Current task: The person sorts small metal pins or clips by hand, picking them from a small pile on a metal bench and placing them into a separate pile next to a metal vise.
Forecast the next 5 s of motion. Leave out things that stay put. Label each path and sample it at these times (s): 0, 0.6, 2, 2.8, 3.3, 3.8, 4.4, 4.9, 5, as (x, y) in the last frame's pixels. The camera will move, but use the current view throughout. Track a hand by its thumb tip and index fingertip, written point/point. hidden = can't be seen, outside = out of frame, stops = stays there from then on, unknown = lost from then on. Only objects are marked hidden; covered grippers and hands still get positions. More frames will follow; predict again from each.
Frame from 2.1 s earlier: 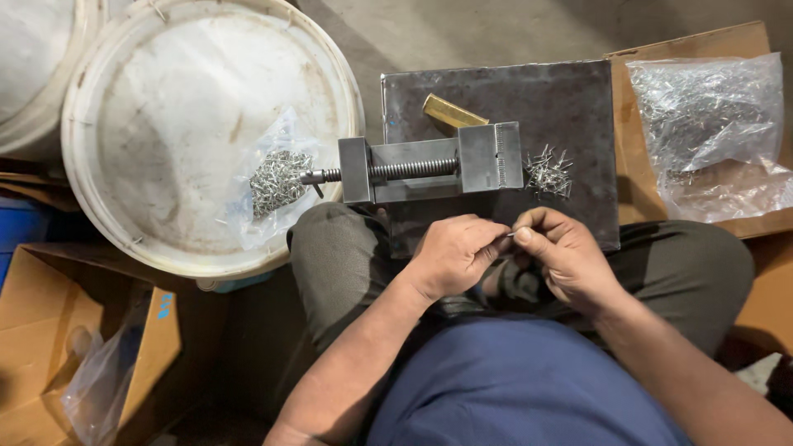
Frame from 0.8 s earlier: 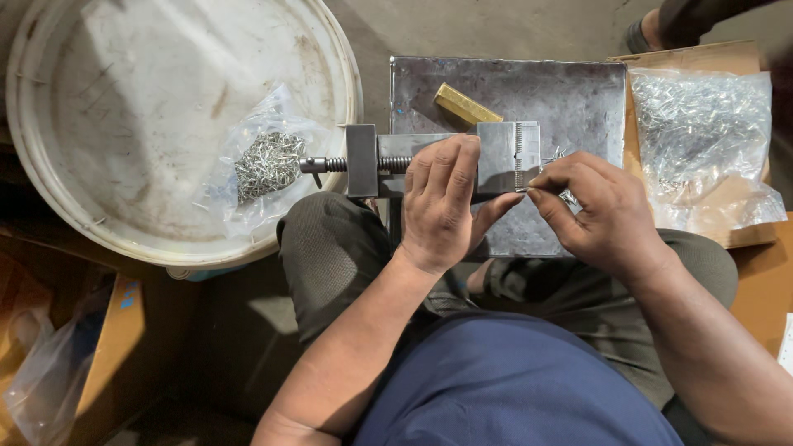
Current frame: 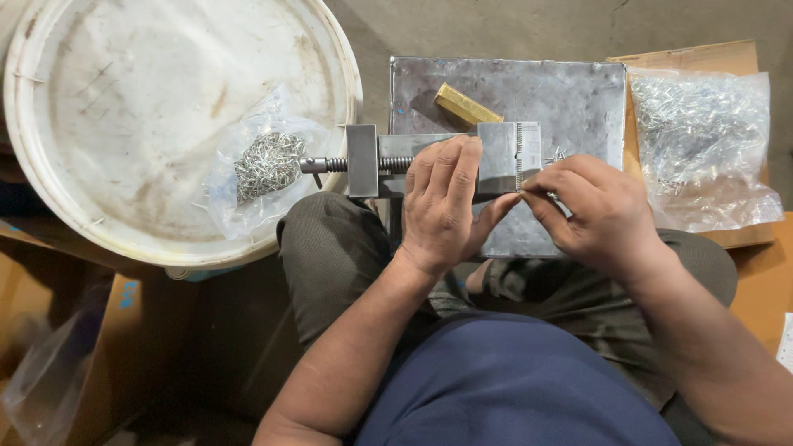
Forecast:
steel vise with screw handle: (436, 161) (436, 161) (436, 161) (436, 161) (436, 161) (413, 159) (417, 158) (440, 164) (435, 160)
left hand: (518, 195)/(475, 140) (517, 193)/(483, 141) (518, 192)/(485, 141) (505, 193)/(482, 147) (266, 154)/(272, 162) (286, 108)/(284, 98) (297, 157)/(262, 137) (335, 106)/(306, 104) (330, 112)/(306, 113)
right hand: (525, 198)/(534, 188) (529, 192)/(530, 181) (526, 186)/(538, 174) (540, 239)/(545, 222) (527, 238)/(529, 224) (519, 231)/(519, 220) (516, 229)/(516, 219) (570, 200)/(569, 188) (514, 207)/(539, 148)

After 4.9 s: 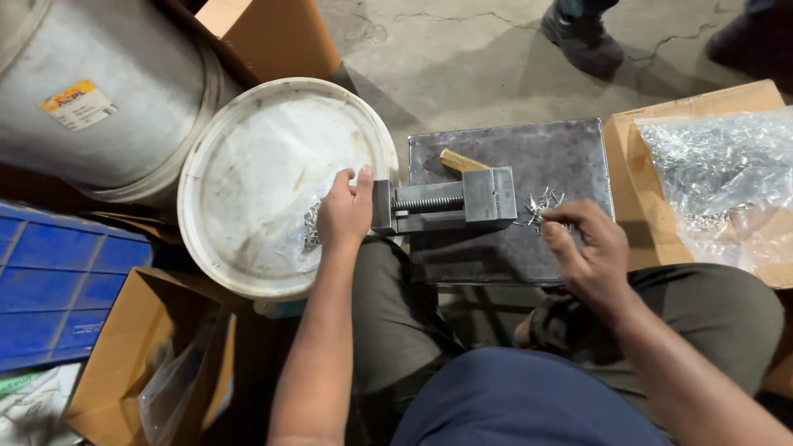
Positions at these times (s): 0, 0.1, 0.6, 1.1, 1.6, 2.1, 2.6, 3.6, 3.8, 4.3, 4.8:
brass bar: (465, 164) (465, 164) (465, 164) (465, 164) (449, 149) (544, 115) (514, 139) hidden hidden hidden hidden
steel vise with screw handle: (439, 203) (438, 202) (429, 198) (437, 186) (434, 199) stops
left hand: (368, 172)/(351, 173) (366, 176)/(352, 180) (370, 183)/(360, 185) (362, 183)/(357, 185) (357, 182)/(352, 178) (482, 232)/(464, 155) (464, 226)/(472, 175) stops
right hand: (547, 224)/(548, 215) (495, 230)/(508, 183) (434, 227)/(436, 157) (440, 223)/(437, 161) (438, 167)/(446, 140) (550, 80)/(550, 81) (534, 84)/(521, 137) (501, 123)/(504, 163) (500, 130)/(504, 170) (499, 149)/(505, 188) (506, 171)/(511, 206)

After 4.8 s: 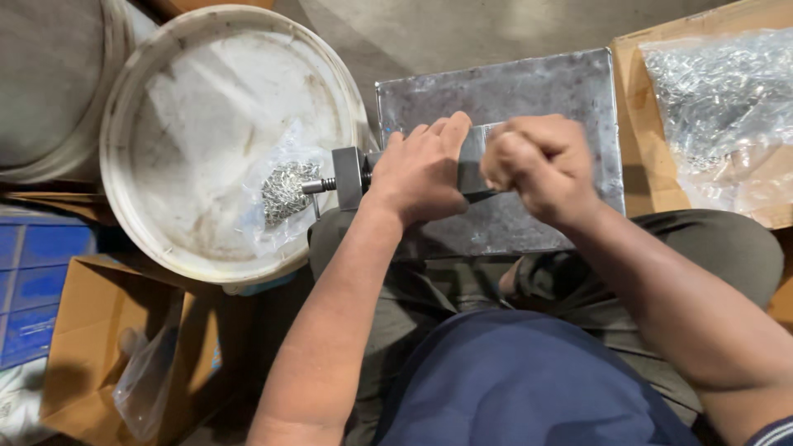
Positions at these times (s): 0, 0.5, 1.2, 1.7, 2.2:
right hand: (509, 141)/(512, 181) (491, 159)/(498, 193) (541, 88)/(533, 145) (487, 146)/(490, 178) (467, 92)/(480, 137)

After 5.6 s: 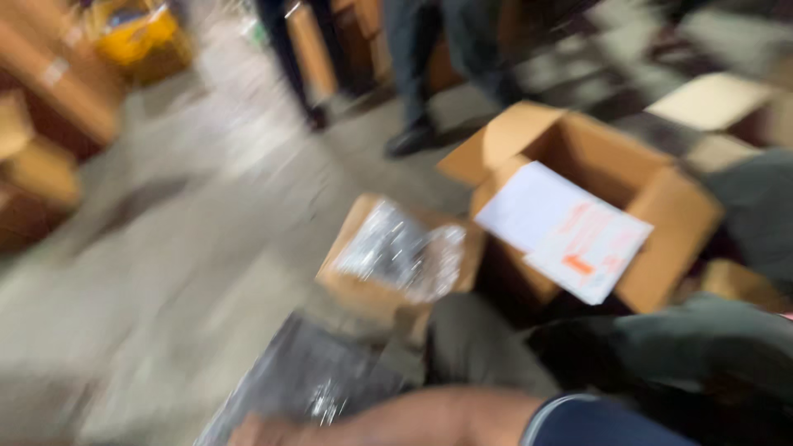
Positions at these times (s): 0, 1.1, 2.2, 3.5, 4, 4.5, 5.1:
bunch of small metal pins: hidden hidden (275, 437) (275, 437) outside outside outside
right hand: outside outside outside/(251, 409) outside/(260, 423) outside/(303, 440) (395, 370)/(382, 358) (394, 372)/(388, 360)

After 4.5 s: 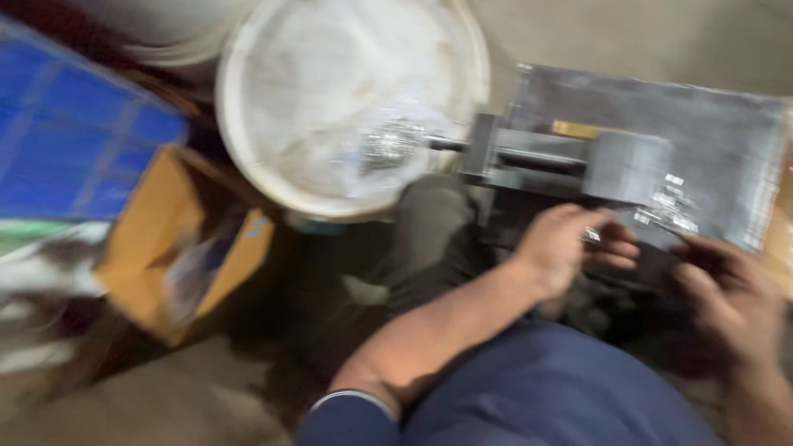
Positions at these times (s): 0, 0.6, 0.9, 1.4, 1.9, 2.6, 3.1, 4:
bunch of small metal pins: (591, 234) (379, 178) (386, 148) hidden hidden hidden hidden hidden
pinch of small metal pins: hidden hidden hidden hidden hidden (679, 219) (666, 223) (635, 230)
left hand: (606, 211)/(621, 228) (381, 156)/(390, 163) (375, 127)/(381, 131) (357, 131)/(385, 129) (347, 171)/(356, 165) (401, 177)/(399, 165) (406, 183)/(396, 167) (559, 241)/(567, 243)
right hand: (690, 274)/(696, 251) (671, 267)/(677, 253) (662, 274)/(673, 257) (663, 270)/(668, 257) (675, 259)/(676, 255) (664, 236)/(695, 200) (659, 228)/(670, 221) (641, 245)/(649, 232)

